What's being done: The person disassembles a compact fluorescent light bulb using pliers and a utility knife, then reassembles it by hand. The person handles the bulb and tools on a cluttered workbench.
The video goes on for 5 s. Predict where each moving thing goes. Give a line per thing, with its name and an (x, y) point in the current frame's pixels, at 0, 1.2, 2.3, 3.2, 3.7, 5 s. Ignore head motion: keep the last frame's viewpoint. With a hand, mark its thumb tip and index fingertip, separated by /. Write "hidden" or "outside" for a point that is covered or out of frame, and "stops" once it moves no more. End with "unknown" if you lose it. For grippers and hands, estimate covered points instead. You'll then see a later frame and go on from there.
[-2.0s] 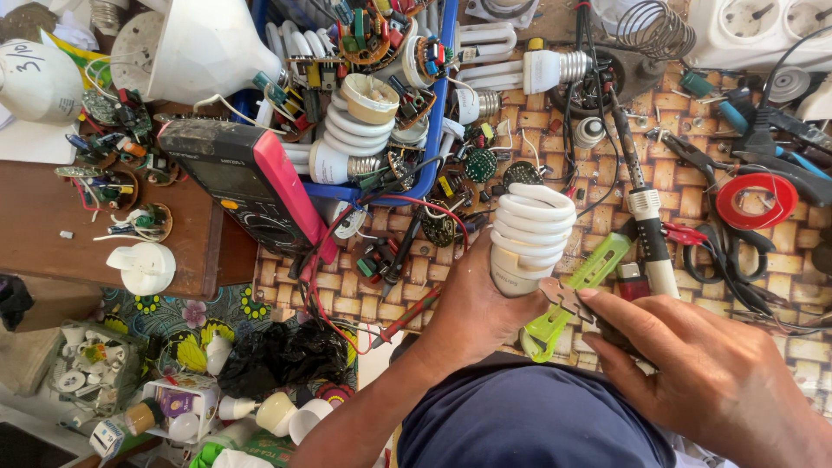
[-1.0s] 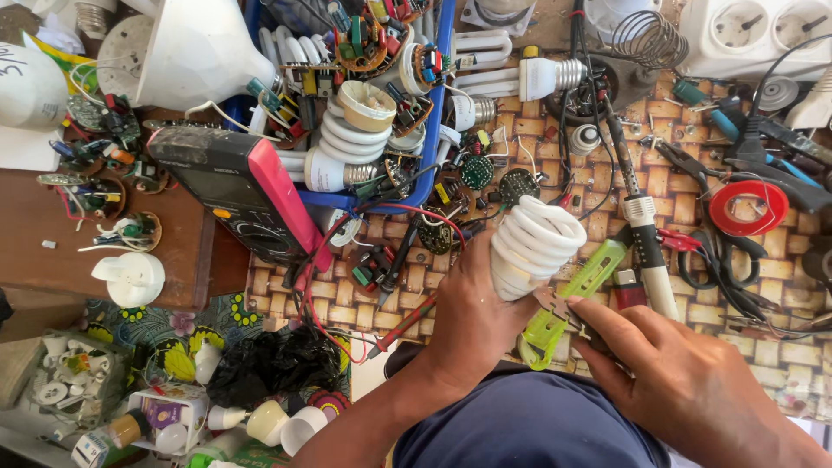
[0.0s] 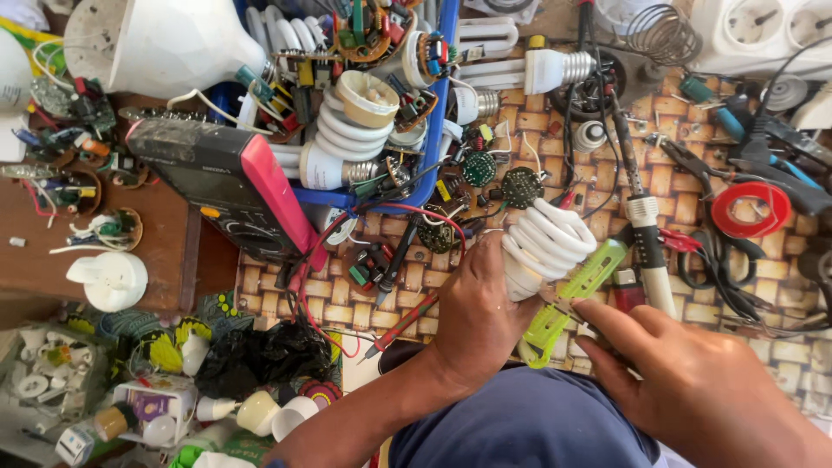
white spiral fluorescent bulb: (542, 250) (540, 256) (534, 260) (554, 269) (557, 266) (554, 260)
rusty knife with dark handle: (591, 330) (605, 334) (593, 345) (601, 351) (605, 345) (608, 346)
left hand: (557, 288)/(503, 233) (554, 304)/(522, 254) (557, 298)/(511, 258) (557, 305)/(521, 248) (560, 302)/(521, 250) (552, 294)/(517, 240)
right hand: (587, 354)/(575, 308) (594, 353)/(591, 311) (586, 359)/(583, 318) (598, 369)/(587, 325) (598, 366)/(588, 327) (589, 357)/(583, 314)

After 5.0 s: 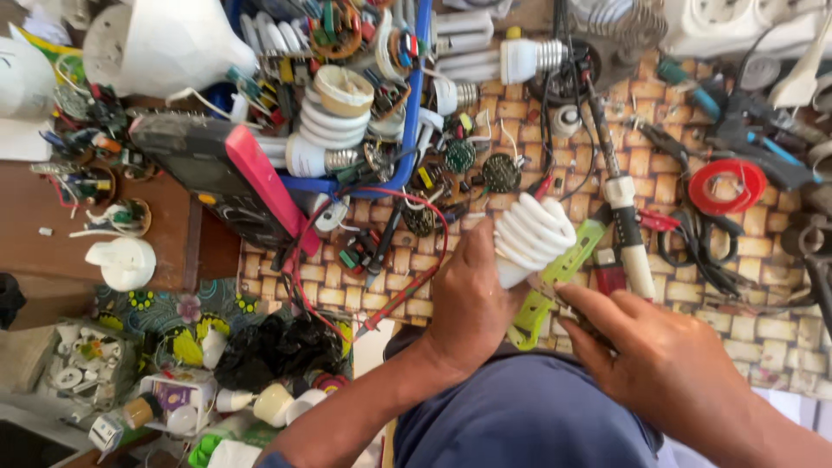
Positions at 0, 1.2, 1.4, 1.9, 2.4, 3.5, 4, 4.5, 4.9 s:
white spiral fluorescent bulb: (530, 241) (496, 245) (495, 244) (496, 245) (497, 245) (516, 259) (526, 262) (526, 256) (514, 256)
rusty knife with dark handle: (582, 321) (564, 321) (563, 319) (560, 322) (563, 321) (568, 335) (572, 335) (583, 330) (585, 325)
left hand: (530, 273)/(494, 221) (522, 285)/(506, 235) (519, 284)/(509, 236) (519, 282)/(512, 238) (523, 283)/(513, 241) (522, 296)/(488, 254) (525, 296)/(490, 250) (526, 301)/(494, 249) (531, 311)/(512, 266)
right hand: (565, 332)/(559, 291) (552, 333)/(548, 292) (552, 334)/(549, 293) (550, 336)/(546, 295) (553, 336)/(546, 294) (563, 349)/(555, 308) (571, 347)/(560, 306) (571, 346)/(561, 301) (577, 344)/(565, 298)

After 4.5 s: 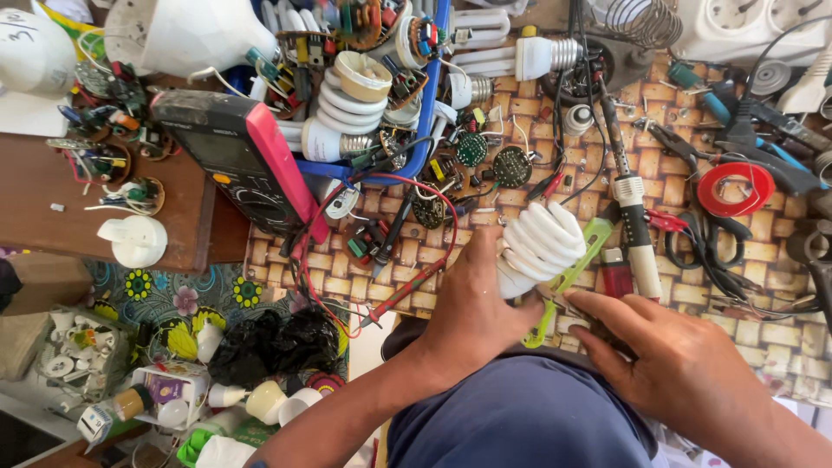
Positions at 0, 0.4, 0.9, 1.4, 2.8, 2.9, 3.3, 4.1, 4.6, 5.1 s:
white spiral fluorescent bulb: (537, 250) (526, 249) (521, 242) (520, 244) (537, 253) (537, 255) (539, 255) (539, 251) (528, 248) (512, 242)
rusty knife with dark handle: (591, 325) (594, 321) (575, 328) (577, 326) (585, 329) (576, 325) (590, 333) (597, 335) (591, 328) (576, 326)
left hand: (535, 295)/(505, 241) (542, 303)/(522, 259) (546, 288)/(524, 246) (546, 292)/(522, 257) (542, 286)/(500, 252) (542, 286)/(501, 250) (538, 291)/(500, 251) (554, 285)/(503, 246) (535, 293)/(497, 236) (527, 286)/(482, 239)
right hand: (579, 342)/(571, 296) (585, 340)/(575, 293) (568, 343)/(567, 298) (569, 344)/(567, 298) (578, 346)/(571, 310) (578, 344)/(571, 307) (580, 350)/(569, 306) (573, 346)/(565, 308) (575, 346)/(570, 298) (560, 342)/(555, 295)

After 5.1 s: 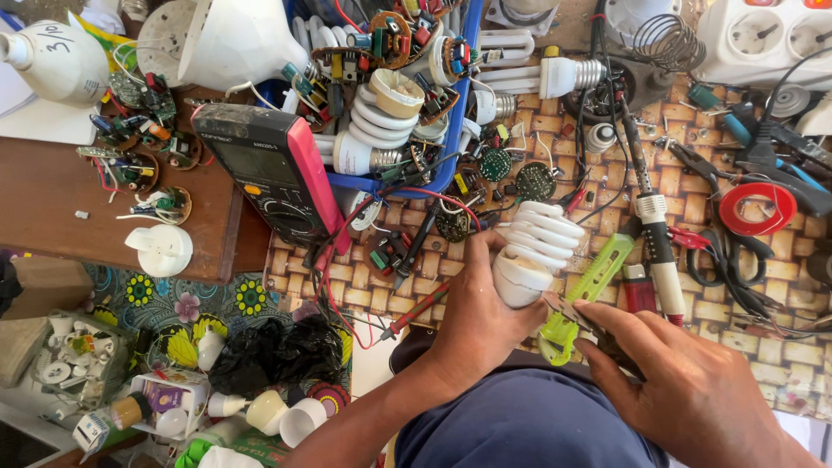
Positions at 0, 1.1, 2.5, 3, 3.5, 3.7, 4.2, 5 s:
white spiral fluorescent bulb: (534, 254) (540, 254) (558, 252) (551, 233) (564, 222) (548, 225) (537, 230) (509, 250)
rusty knife with dark handle: (601, 338) (606, 336) (609, 340) (601, 311) outside outside stops
left hand: (550, 297)/(505, 250) (543, 306)/(510, 242) (551, 285)/(527, 239) (547, 277)/(522, 221) (579, 258)/(538, 191) (566, 260)/(521, 195) (560, 263)/(508, 202) (530, 286)/(481, 219)
right hand: (583, 354)/(578, 307) (585, 353)/(577, 313) (585, 355)/(584, 314) (586, 331)/(580, 300) (828, 257)/outside (798, 256)/outside (685, 265)/(712, 235) (610, 179)/(626, 125)

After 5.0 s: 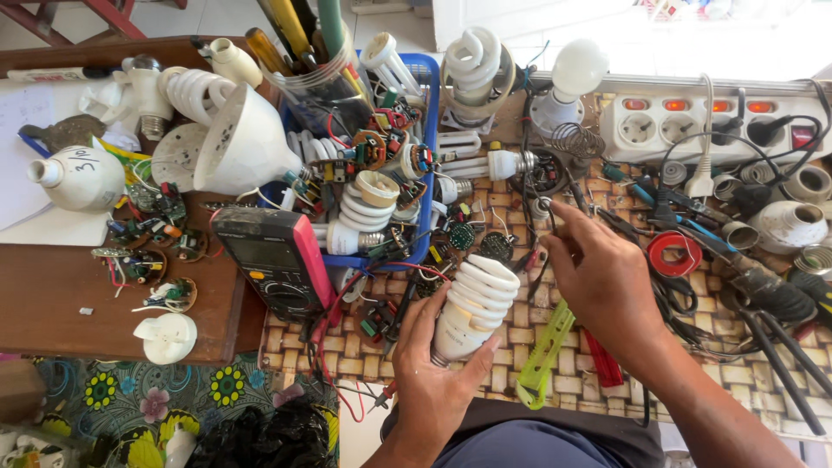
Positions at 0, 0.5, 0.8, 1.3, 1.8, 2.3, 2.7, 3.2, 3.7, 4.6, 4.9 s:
white spiral fluorescent bulb: (472, 308) (447, 314) (448, 308) (468, 296) (531, 307) (560, 325) (553, 305) (529, 296) (527, 298) (536, 307) (520, 305)
left hand: (492, 337)/(446, 284) (471, 342)/(414, 289) (473, 334)/(421, 281) (486, 328)/(436, 273) (538, 346)/(501, 286) (559, 372)/(528, 294) (559, 329)/(539, 285) (559, 326)/(525, 275) (557, 328)/(504, 270) (559, 327)/(511, 288) (542, 332)/(505, 290)
right hand: (545, 243)/(550, 201) (462, 228)/(457, 200) (529, 221)/(516, 210) (531, 224)/(526, 199) (540, 340)/(525, 254) (568, 359)/(549, 298) (562, 334)/(541, 286) (538, 278)/(525, 255) (559, 267)/(542, 249) (575, 263)/(549, 249) (595, 286)/(581, 266)

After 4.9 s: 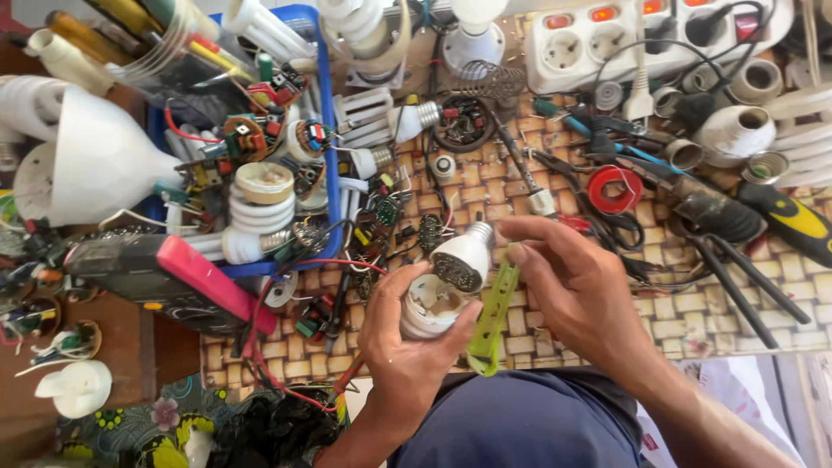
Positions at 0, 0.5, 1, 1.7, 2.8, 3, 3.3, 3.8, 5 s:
white spiral fluorescent bulb: (445, 282) (515, 270) (531, 284) (494, 282) (570, 292) (589, 299) (584, 288) (593, 262) (570, 253)
long black pincer pliers: (724, 269) (724, 269) (724, 269) hidden (718, 254) (716, 251) (756, 240) (647, 244) (607, 223)
left hand: (473, 306)/(425, 269) (538, 299)/(493, 252) (554, 313)/(506, 263) (521, 298)/(484, 243) (592, 291)/(573, 247) (612, 286)/(593, 260) (620, 292)/(600, 247) (638, 291)/(605, 224) (605, 238)/(592, 221)
right hand: (520, 247)/(506, 226) (630, 258)/(639, 239) (620, 262)/(603, 233) (657, 232)/(681, 190) (718, 277)/(735, 265) (729, 272)/(741, 257) (749, 273)/(750, 249) (662, 289)/(637, 249) (644, 241)/(638, 211)

